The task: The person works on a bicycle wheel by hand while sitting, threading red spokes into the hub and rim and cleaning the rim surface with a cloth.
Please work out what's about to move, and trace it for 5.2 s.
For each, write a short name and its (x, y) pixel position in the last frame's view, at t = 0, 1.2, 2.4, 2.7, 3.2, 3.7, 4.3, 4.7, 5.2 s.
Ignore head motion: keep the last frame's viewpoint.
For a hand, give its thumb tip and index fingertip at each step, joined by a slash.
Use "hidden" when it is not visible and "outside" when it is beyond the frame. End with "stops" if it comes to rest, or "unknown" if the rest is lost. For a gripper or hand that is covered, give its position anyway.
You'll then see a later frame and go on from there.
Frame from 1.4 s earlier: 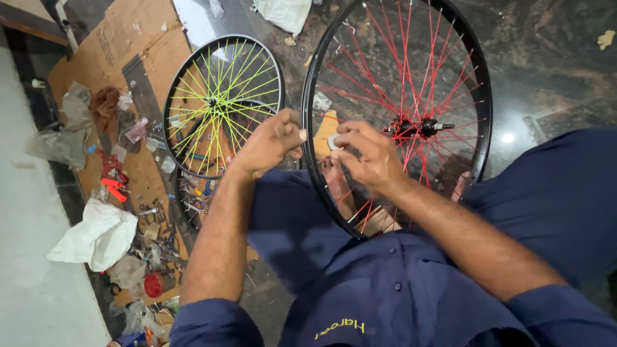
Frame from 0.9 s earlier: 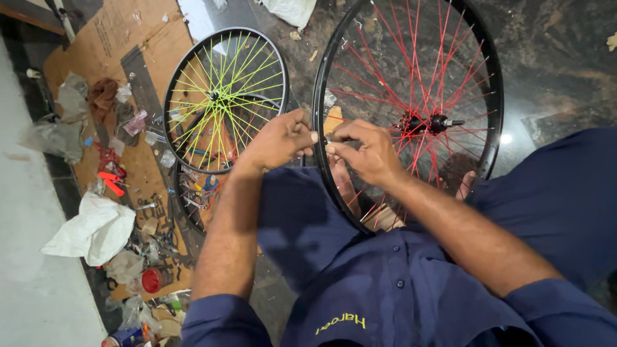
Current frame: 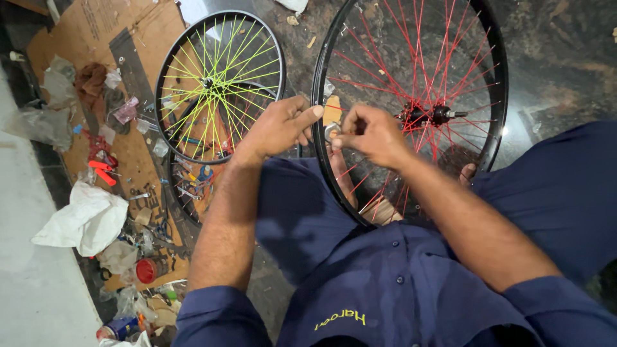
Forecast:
small round silver spoke wrench: (333, 133) (330, 131) (330, 133) (328, 138) (335, 157) (337, 114) (328, 117) stops
left hand: (320, 110)/(311, 123) (322, 112)/(310, 122) (318, 110)/(308, 123) (314, 103)/(309, 117) (310, 113)/(311, 108) (313, 113)/(313, 109) (313, 118)/(312, 115) stops
right hand: (332, 140)/(336, 129) (336, 136)/(331, 127) (330, 146)/(327, 122) (335, 142)/(330, 134) (338, 166)/(338, 154) (338, 128)/(341, 113) (322, 126)/(332, 114) (336, 122)/(334, 110) (331, 127)/(335, 115)

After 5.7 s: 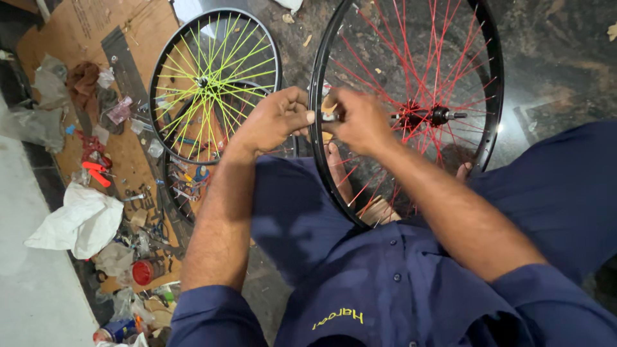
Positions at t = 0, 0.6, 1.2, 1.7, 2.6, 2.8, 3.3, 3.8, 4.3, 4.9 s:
small round silver spoke wrench: (330, 115) (327, 120) (326, 117) (326, 117) (325, 118) (326, 122) (324, 120) (327, 129) (336, 174) (337, 170)
left hand: (314, 118)/(314, 114) (312, 107)/(310, 117) (302, 92)/(309, 117) (299, 88)/(305, 119) (297, 86)/(304, 116) (298, 86)/(305, 118) (298, 88)/(306, 116) (301, 91)/(306, 109) (309, 120)/(311, 121) (312, 127)/(316, 104)
right hand: (323, 127)/(331, 110) (327, 128)/(336, 117) (327, 131)/(327, 111) (324, 131)/(332, 115) (324, 134)/(325, 108) (331, 129)/(327, 117) (326, 128)/(322, 115) (321, 139)/(319, 111) (332, 166)/(332, 162) (335, 165)/(332, 161)

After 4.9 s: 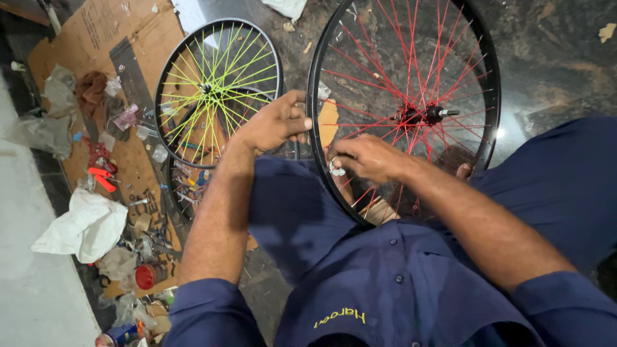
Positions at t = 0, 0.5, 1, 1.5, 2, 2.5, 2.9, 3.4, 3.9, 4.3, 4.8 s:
small round silver spoke wrench: (337, 168) (337, 151) (325, 126) (325, 132) (328, 132) stops
left hand: (312, 125)/(316, 104) (311, 126)/(314, 107) (313, 131)/(316, 111) (310, 133)/(311, 116) (312, 133)/(313, 117) (312, 132)/(314, 117) (311, 113)/(313, 115) (313, 113)/(311, 120) (315, 114)/(310, 121) stops
right hand: (335, 163)/(332, 160) (342, 157)/(339, 147) (332, 123)/(329, 120) (329, 142)/(329, 128) (324, 143)/(328, 128) (326, 145)/(327, 125) (328, 146)/(327, 123) (328, 144)/(324, 125) (323, 144)/(331, 121) (334, 138)/(333, 133) (332, 138)/(330, 129)

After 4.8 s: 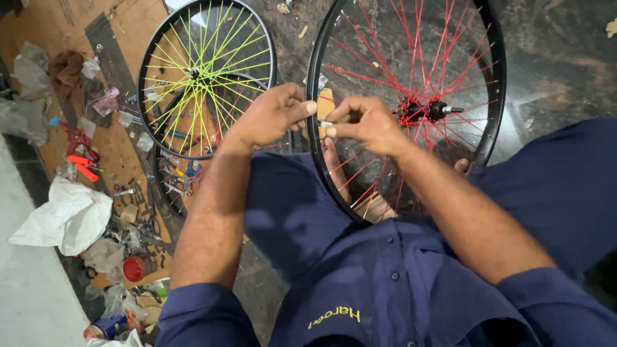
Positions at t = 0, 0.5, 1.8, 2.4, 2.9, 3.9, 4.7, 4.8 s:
small round silver spoke wrench: (327, 125) (328, 125) (322, 144) (341, 136) (326, 144) stops
left hand: (314, 107)/(308, 109) (314, 105)/(308, 109) (302, 82)/(309, 78) (317, 98)/(304, 79) (316, 96)/(306, 83) (316, 98)/(304, 80) (317, 97)/(307, 80) (316, 92)/(308, 78)
right hand: (330, 127)/(328, 119) (325, 133)/(326, 113) (324, 149)/(328, 140) (342, 154)/(342, 142) (327, 152)/(327, 137) (332, 160)/(331, 145) (325, 155)/(332, 141) (328, 158)/(328, 134)

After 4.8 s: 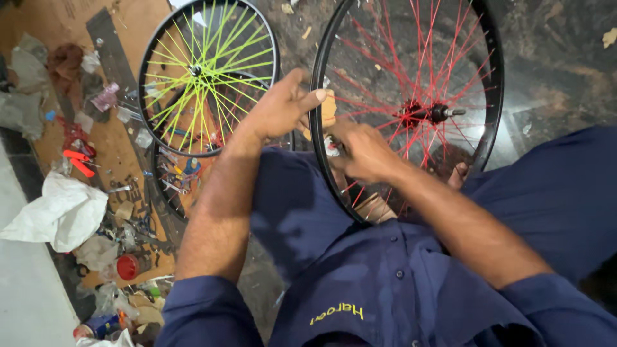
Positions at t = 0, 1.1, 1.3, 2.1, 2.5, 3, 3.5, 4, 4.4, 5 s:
small round silver spoke wrench: (332, 147) (335, 160) (337, 160) (336, 158) (336, 157) (335, 158) (338, 158) (334, 158) (335, 155) (349, 171)
left hand: (324, 94)/(315, 81) (322, 95)/(315, 80) (324, 95)/(317, 83) (323, 91)/(316, 84) (323, 92)/(314, 82) (323, 95)/(313, 83) (324, 93)/(314, 81) (322, 94)/(314, 85) (323, 92)/(316, 83) (324, 98)/(307, 96)
right hand: (333, 159)/(333, 136) (342, 161)/(338, 157) (334, 169)/(336, 150) (336, 172)/(338, 152) (338, 173)/(333, 148) (335, 169)/(340, 157) (337, 174)/(334, 147) (337, 168)/(340, 156) (335, 168)/(334, 152) (350, 182)/(350, 169)

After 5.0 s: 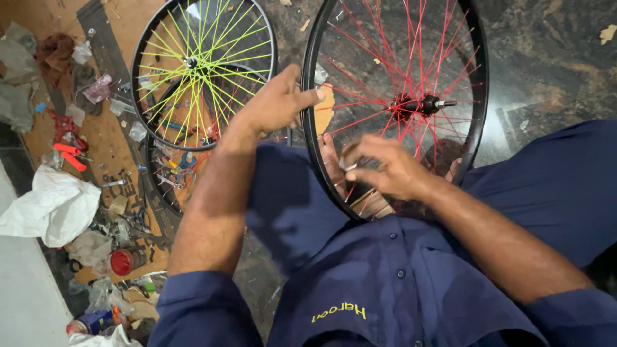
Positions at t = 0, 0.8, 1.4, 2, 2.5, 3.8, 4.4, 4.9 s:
small round silver spoke wrench: (348, 164) (331, 141) (331, 143) (330, 148) (332, 144) (331, 142) (337, 144) (335, 145)
left hand: (324, 89)/(307, 87) (327, 90)/(309, 99) (327, 93)/(308, 102) (312, 70)/(316, 91) (313, 72)/(316, 98) (316, 72)/(319, 96) (319, 72)/(318, 100) (318, 68)/(316, 90)
right hand: (349, 176)/(349, 162) (331, 154)/(331, 133) (328, 155)/(333, 138) (332, 159)/(334, 142) (330, 156)/(335, 137) (331, 154)/(334, 138) (333, 157)/(328, 132) (334, 158)/(330, 137)

